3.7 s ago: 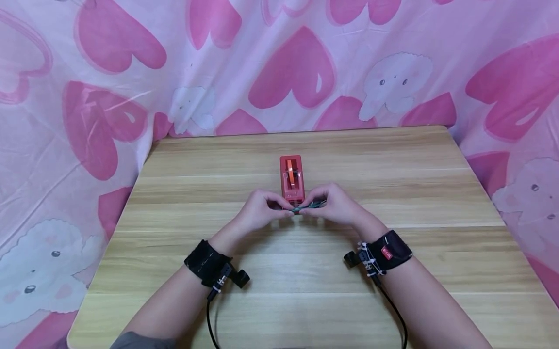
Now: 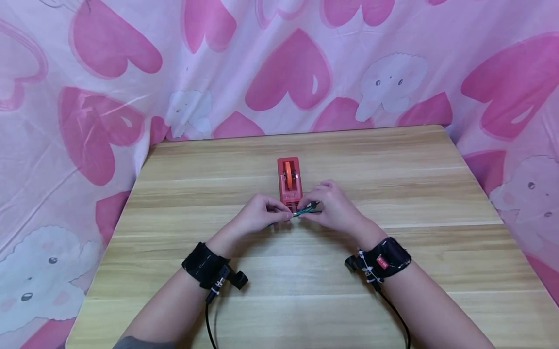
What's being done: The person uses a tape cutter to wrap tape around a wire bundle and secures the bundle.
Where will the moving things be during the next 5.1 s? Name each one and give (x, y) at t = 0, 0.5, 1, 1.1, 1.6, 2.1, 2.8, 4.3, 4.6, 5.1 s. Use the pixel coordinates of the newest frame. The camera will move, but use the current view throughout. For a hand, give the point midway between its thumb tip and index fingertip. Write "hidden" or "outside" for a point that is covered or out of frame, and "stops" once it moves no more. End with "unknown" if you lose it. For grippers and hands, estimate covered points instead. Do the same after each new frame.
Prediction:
right hand: (300, 216) (298, 209) (300, 208) (301, 204) (300, 205) (300, 213) stops

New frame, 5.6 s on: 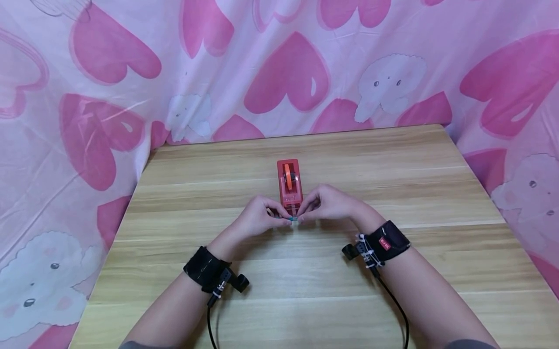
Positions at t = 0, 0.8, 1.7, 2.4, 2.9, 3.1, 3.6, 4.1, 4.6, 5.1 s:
left hand: (291, 223) (289, 214) (292, 219) (291, 219) (291, 217) (291, 217) (291, 217) (291, 215) (290, 216) (288, 207)

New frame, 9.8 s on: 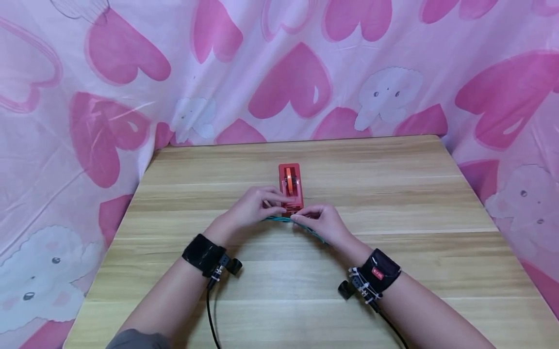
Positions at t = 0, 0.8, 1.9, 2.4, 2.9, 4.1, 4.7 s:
green wire bundle: (293, 220) (292, 215) (289, 209) stops

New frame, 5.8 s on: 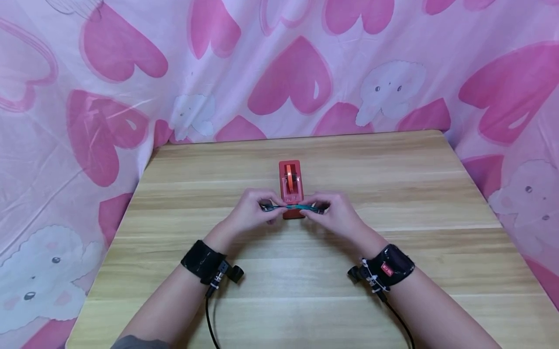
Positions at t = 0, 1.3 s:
green wire bundle: (293, 207) (292, 226)
left hand: (287, 211) (281, 231)
right hand: (301, 210) (303, 229)

